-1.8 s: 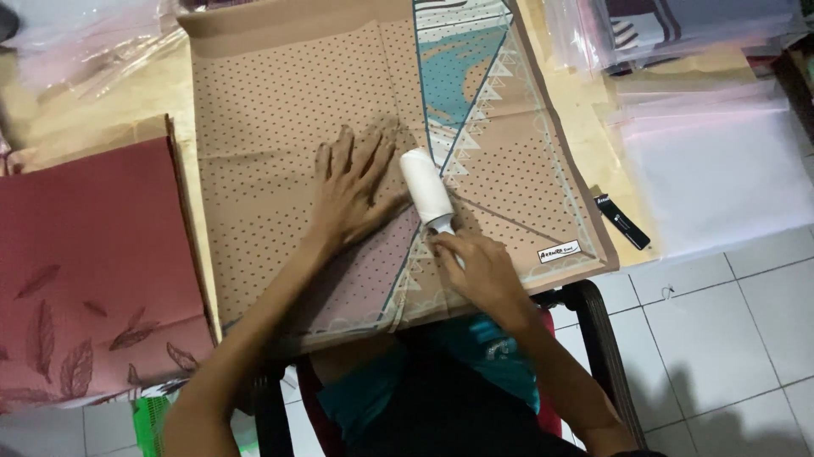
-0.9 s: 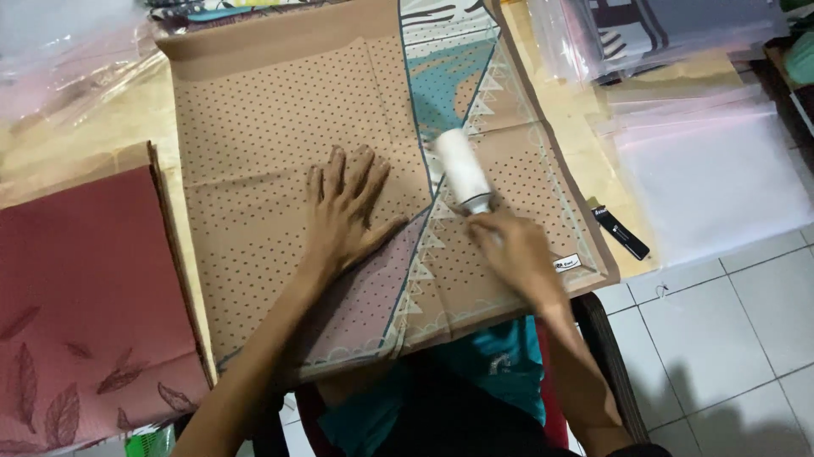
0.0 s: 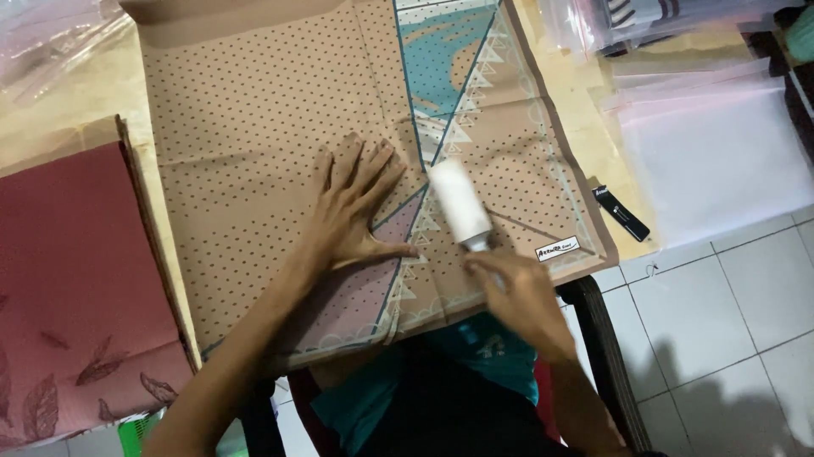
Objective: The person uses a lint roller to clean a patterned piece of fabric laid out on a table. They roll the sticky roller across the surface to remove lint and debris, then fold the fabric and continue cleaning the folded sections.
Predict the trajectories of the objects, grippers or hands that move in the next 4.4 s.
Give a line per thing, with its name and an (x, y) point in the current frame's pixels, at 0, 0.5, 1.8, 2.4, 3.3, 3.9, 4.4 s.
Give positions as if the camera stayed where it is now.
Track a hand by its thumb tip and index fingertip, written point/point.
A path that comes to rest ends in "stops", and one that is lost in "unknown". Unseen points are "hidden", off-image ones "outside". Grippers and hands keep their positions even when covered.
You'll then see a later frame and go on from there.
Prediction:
white lint roller: (463, 209) (597, 185) (528, 274) (526, 292) (660, 281) (392, 130) (400, 214)
left hand: (418, 263)/(407, 165) (418, 261)/(406, 166) (414, 263)/(401, 160) (424, 254)/(403, 157) (423, 319)/(415, 239) (334, 161)/(309, 99) (333, 167)/(308, 99)
right hand: (475, 272)/(465, 266) (577, 249)/(565, 237) (532, 340)/(518, 332) (548, 422)/(510, 363) (625, 347)/(615, 339) (441, 153)/(426, 127) (453, 218)/(452, 214)

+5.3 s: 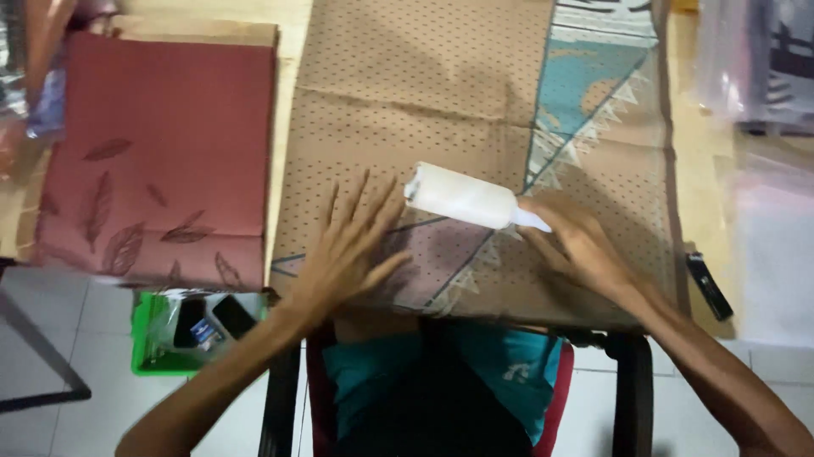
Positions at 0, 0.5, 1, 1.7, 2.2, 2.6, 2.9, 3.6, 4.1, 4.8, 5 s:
white lint roller: (469, 199) (338, 141) (334, 105) (318, 196) (270, 401) (390, 300) (495, 309) (569, 329) (515, 203) (393, 248) (389, 308)
left hand: (413, 258)/(410, 195) (384, 313)/(385, 258) (345, 313)/(333, 250) (340, 98)/(349, 93) (355, 131)/(355, 90) (344, 306)/(373, 232) (329, 298)/(368, 232) (328, 302)/(369, 233) (373, 129)/(389, 90) (384, 92)/(398, 58) (384, 94)/(396, 57)
right hand: (525, 235)/(512, 211) (387, 155)/(388, 149) (383, 129)/(376, 108) (372, 214)/(372, 207) (351, 390)/(339, 367) (402, 343)/(400, 329) (469, 338)/(473, 336) (531, 350)/(541, 342) (536, 255)/(540, 228) (448, 270)/(438, 245) (456, 312)/(437, 289)

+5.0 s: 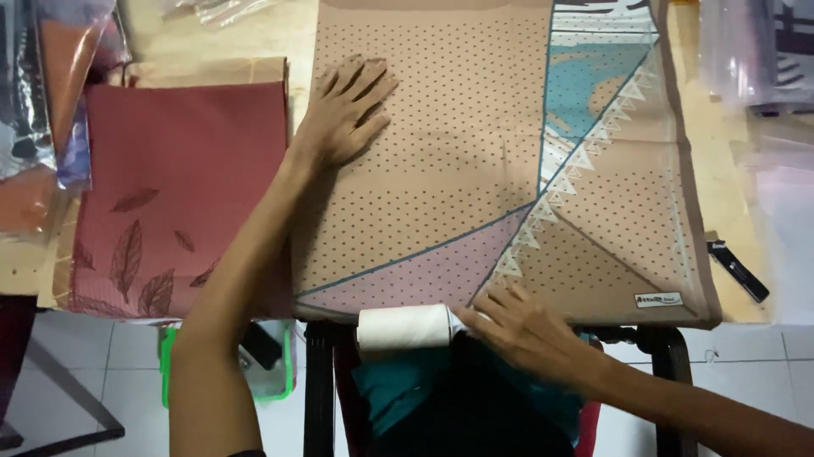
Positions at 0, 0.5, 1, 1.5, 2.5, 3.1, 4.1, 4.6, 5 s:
white lint roller: (412, 326) (435, 179) (501, 171) (591, 156) (509, 188) (515, 198) (480, 406) (501, 331) (613, 317)
left hand: (388, 116)/(397, 78) (398, 145)/(395, 109) (398, 150)/(395, 109) (395, 147)/(393, 104) (462, 165)/(467, 123) (504, 177)/(528, 143) (509, 191)/(534, 146) (487, 328)/(523, 276) (487, 325)/(522, 278)
right hand: (478, 325)/(457, 304) (449, 250)/(438, 239) (488, 231)/(482, 225) (595, 219)/(583, 213) (561, 213)/(551, 196) (567, 214)/(559, 195) (527, 393)/(522, 381) (513, 367)/(501, 344) (587, 346)/(571, 358)

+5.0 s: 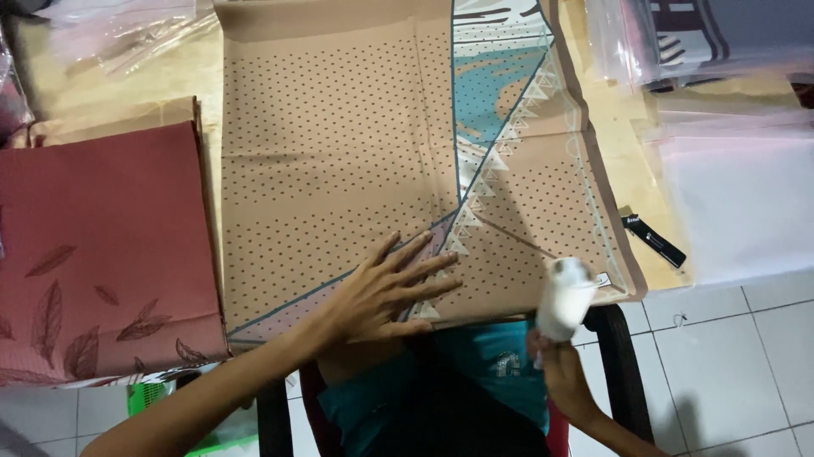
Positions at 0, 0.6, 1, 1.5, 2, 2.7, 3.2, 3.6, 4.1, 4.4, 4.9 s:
white lint roller: (563, 305) (563, 310) (627, 289) (563, 298) (637, 313) (670, 288) (456, 183) (458, 247) (492, 246) (487, 191) (529, 169)
left hand: (433, 332)/(462, 280) (437, 332)/(475, 283) (429, 327)/(480, 293) (430, 327)/(480, 293) (432, 330)/(481, 294) (452, 359)/(484, 275) (437, 148)/(451, 115) (441, 149)/(452, 113) (438, 147)/(450, 109) (441, 149)/(444, 120) (438, 150)/(448, 116)
right hand: (543, 336)/(531, 351) (539, 347)/(537, 373) (591, 329)/(585, 325) (549, 337)/(540, 347) (595, 348)/(580, 345) (629, 321)/(627, 318) (499, 196)/(495, 180) (502, 254)/(495, 243) (536, 290)/(523, 266) (517, 248)/(520, 223) (539, 216)/(549, 218)

